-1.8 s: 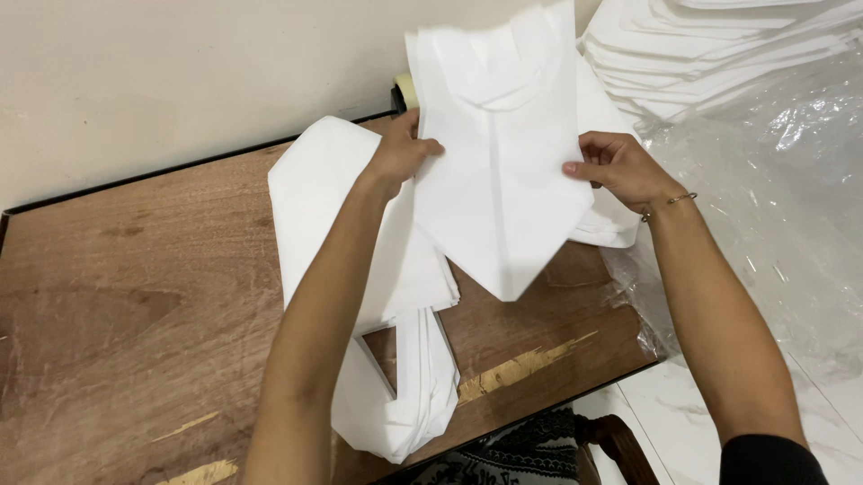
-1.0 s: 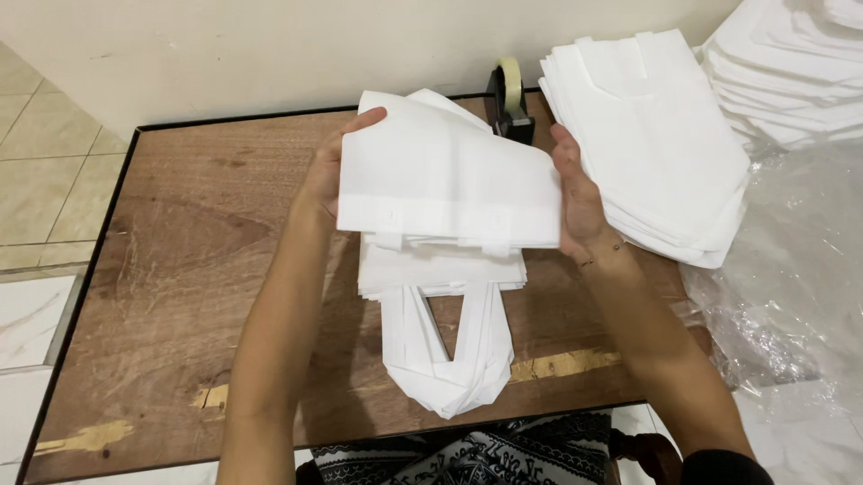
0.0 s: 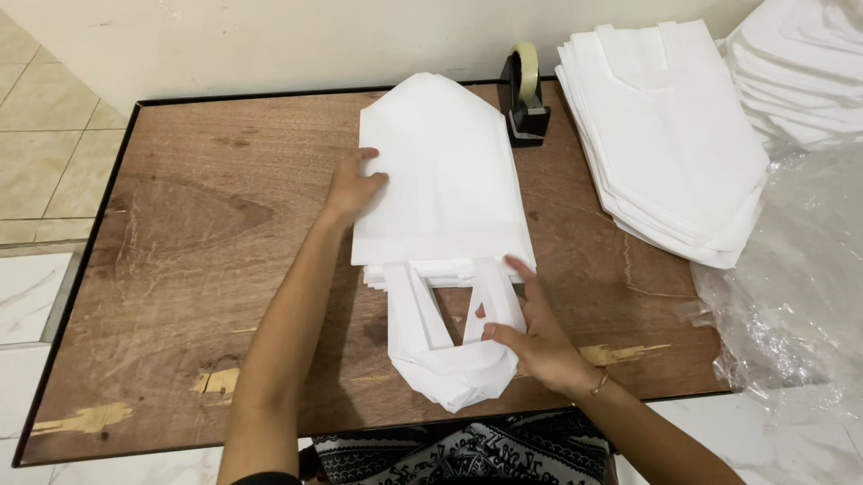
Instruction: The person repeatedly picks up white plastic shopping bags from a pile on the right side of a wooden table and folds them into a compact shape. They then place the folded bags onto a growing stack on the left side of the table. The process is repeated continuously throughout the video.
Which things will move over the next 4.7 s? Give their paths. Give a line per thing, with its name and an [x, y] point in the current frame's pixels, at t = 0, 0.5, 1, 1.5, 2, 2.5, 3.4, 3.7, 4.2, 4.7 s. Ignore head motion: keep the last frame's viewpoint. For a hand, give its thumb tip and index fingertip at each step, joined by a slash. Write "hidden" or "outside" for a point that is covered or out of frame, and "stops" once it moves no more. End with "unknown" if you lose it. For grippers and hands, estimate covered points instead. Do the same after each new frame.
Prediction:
white shopping bag: [667, 132] [667, 132] [667, 132] [667, 132] [667, 132] [666, 129] [493, 133] [454, 167] [447, 191] [446, 189]
left hand: [384, 178]/[376, 152] [400, 186]/[387, 163] [438, 187]/[419, 160] [523, 165]/[501, 136] [624, 171]/[591, 154] [619, 121]/[615, 112] [361, 76]/[367, 74] [397, 143]/[369, 97] [384, 179]/[375, 147] [394, 180]/[381, 154]
right hand: [485, 329]/[512, 261] [501, 338]/[487, 317] [462, 240]/[466, 204] [627, 149]/[637, 136] [719, 170]/[754, 156] [708, 166]/[734, 156] [588, 179]/[588, 186] [529, 296]/[528, 244] [507, 391]/[485, 350] [503, 210]/[520, 183]

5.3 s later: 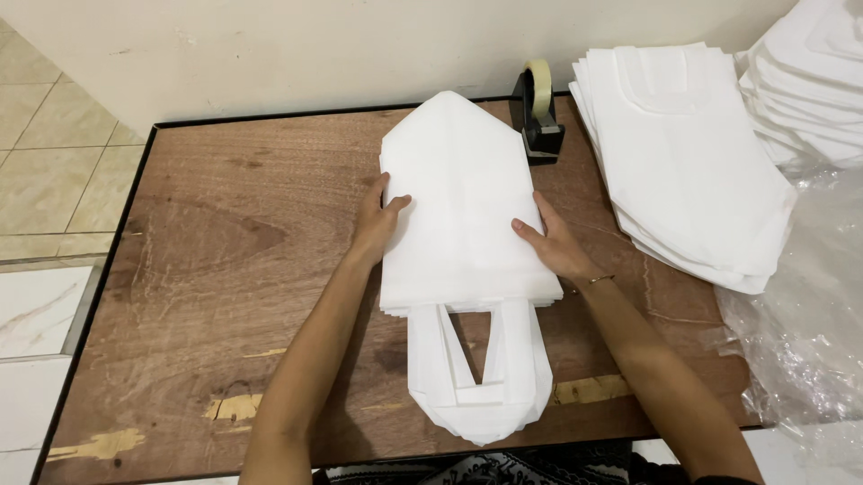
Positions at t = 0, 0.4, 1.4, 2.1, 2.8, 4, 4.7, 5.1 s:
white shopping bag: [685, 159] [685, 159] [689, 158] [663, 119] [486, 185] [465, 206] [469, 215] [470, 214]
left hand: [407, 194]/[384, 174] [465, 205]/[454, 179] [629, 185]/[607, 174] [581, 117]/[583, 85] [405, 170]/[400, 141] [408, 199]/[391, 175] [418, 211]/[389, 183] [418, 214]/[389, 181]
right hand: [504, 220]/[533, 191] [479, 275]/[481, 237] [744, 191]/[780, 182] [736, 180]/[753, 155] [607, 221]/[543, 257] [561, 239]/[558, 212] [541, 222]/[549, 190] [538, 229]/[550, 193]

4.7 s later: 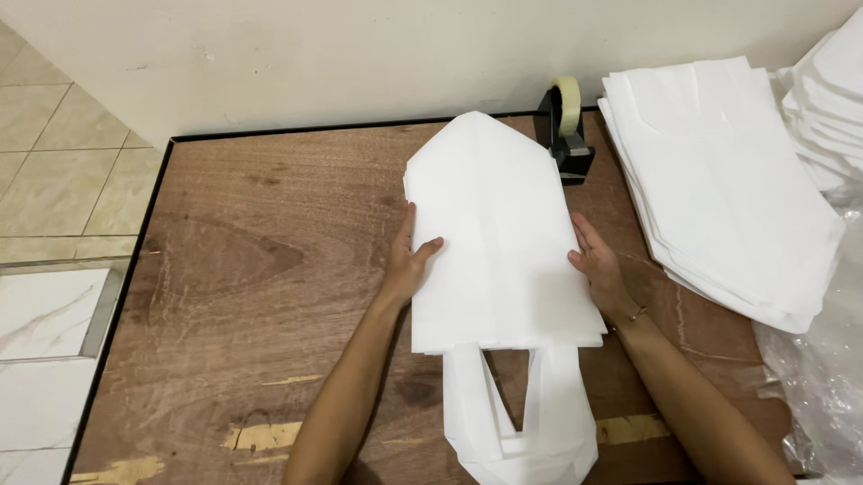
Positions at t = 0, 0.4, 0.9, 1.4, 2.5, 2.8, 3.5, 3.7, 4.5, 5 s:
white shopping bag: [721, 186] [721, 186] [721, 186] [721, 186] [721, 186] [721, 186] [721, 186] [712, 181] [713, 122] [572, 175]
left hand: [442, 239]/[411, 206] [442, 242]/[411, 205] [427, 239]/[405, 204] [421, 245]/[399, 207] [439, 223]/[413, 182] [505, 201]/[488, 172] [661, 206]/[641, 183] [679, 229]/[650, 207] [634, 165]/[643, 157] [414, 148]/[416, 106]
right hand: [570, 251]/[578, 215] [567, 259]/[578, 220] [568, 248]/[574, 214] [560, 250]/[568, 215] [524, 242]/[544, 190] [480, 321]/[472, 277] [765, 194]/[806, 182] [762, 223]/[814, 207] [792, 179]/[781, 171] [776, 212]/[718, 149]

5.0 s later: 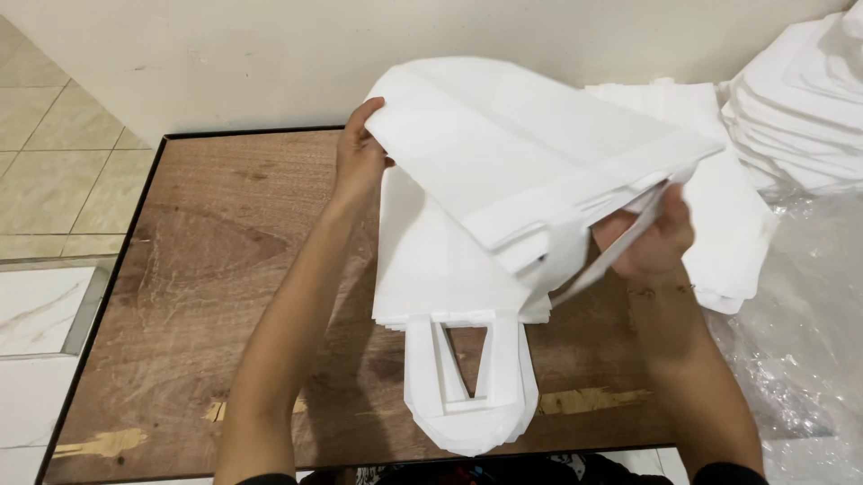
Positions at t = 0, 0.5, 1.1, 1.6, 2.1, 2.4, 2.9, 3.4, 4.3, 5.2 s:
white shopping bag: [519, 162] [474, 195] [458, 219] [462, 228] [462, 228] [462, 228] [462, 228] [462, 228] hidden hidden
white shopping bag: [708, 202] [708, 202] [708, 202] [708, 202] [708, 202] [708, 202] [682, 171] [709, 70] [471, 182] [458, 223]
left hand: [383, 138]/[385, 101] [408, 146]/[391, 113] [405, 176]/[397, 153] [474, 210]/[460, 177] [491, 210]/[493, 177] [624, 215]/[601, 193] [619, 196]/[601, 181] [524, 141]/[548, 131] [403, 130]/[381, 94] [405, 176]/[392, 151]
right hand: [676, 187]/[634, 137] [532, 355]/[525, 310] [511, 411]/[501, 351] [468, 261]/[476, 219] [578, 245]/[572, 224] [713, 211]/[753, 203] [714, 214]/[738, 203] [794, 128]/[709, 126] [557, 293]/[557, 283] [546, 338]/[524, 317]

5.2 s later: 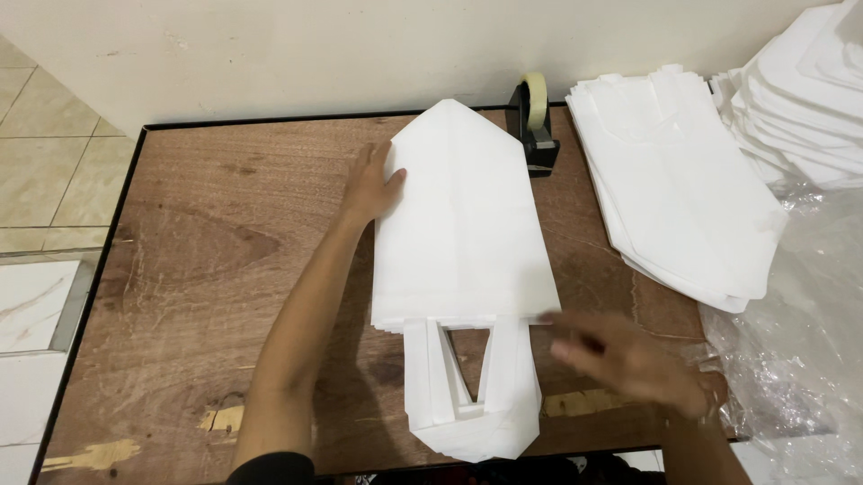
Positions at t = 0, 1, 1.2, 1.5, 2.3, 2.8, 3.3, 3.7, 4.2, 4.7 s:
white shopping bag: [677, 182] [677, 182] [677, 182] [677, 182] [683, 180] [756, 86] [575, 106] [480, 184] [468, 218] [465, 220]
left hand: [401, 171]/[387, 143] [366, 172]/[370, 163] [376, 171]/[374, 163] [428, 151]/[402, 125] [634, 188]/[589, 159] [599, 120]/[607, 111] [420, 82]/[439, 79] [413, 159]/[402, 131] [404, 202]/[398, 176] [397, 186]/[372, 169]
right hand: [552, 347]/[528, 321] [560, 185]/[540, 176] [553, 188]/[538, 178] [676, 173]/[679, 167] [729, 204]/[759, 189] [825, 133]/[744, 131] [653, 177]/[651, 153] [546, 327]/[530, 273] [541, 440]/[519, 411] [575, 215]/[574, 196]

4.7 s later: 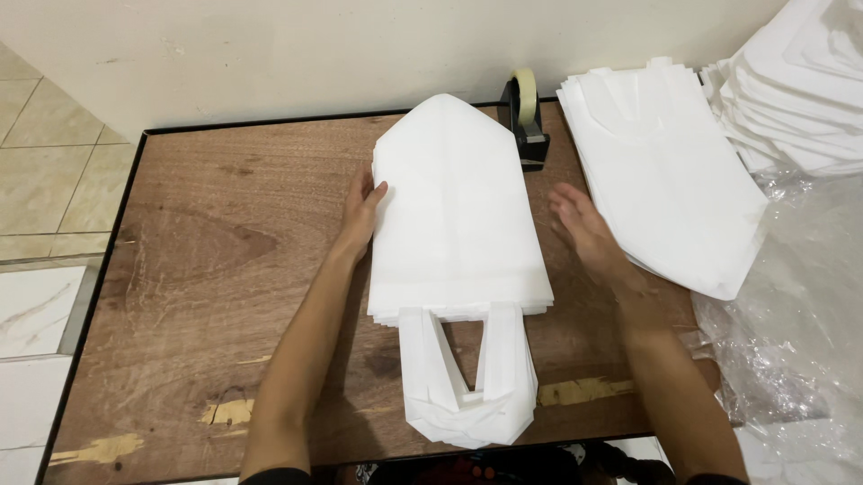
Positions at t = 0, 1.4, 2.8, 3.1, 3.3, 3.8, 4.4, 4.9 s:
white shopping bag: [665, 175] [665, 175] [545, 95] [472, 181] [460, 202] [458, 214] stops
left hand: [388, 181]/[364, 165] [587, 200]/[574, 158] [423, 58]/[420, 39] [402, 129]/[392, 104] [396, 172]/[388, 148] [394, 187]/[390, 159] [425, 184]/[403, 161] [395, 169]/[367, 155]
right hand: [560, 204]/[561, 187] [692, 185]/[723, 177] [650, 156]/[641, 166] [536, 268]/[536, 259] [520, 330]/[580, 253] [526, 381]/[508, 350] [482, 251]/[489, 212] [517, 230]/[527, 198]

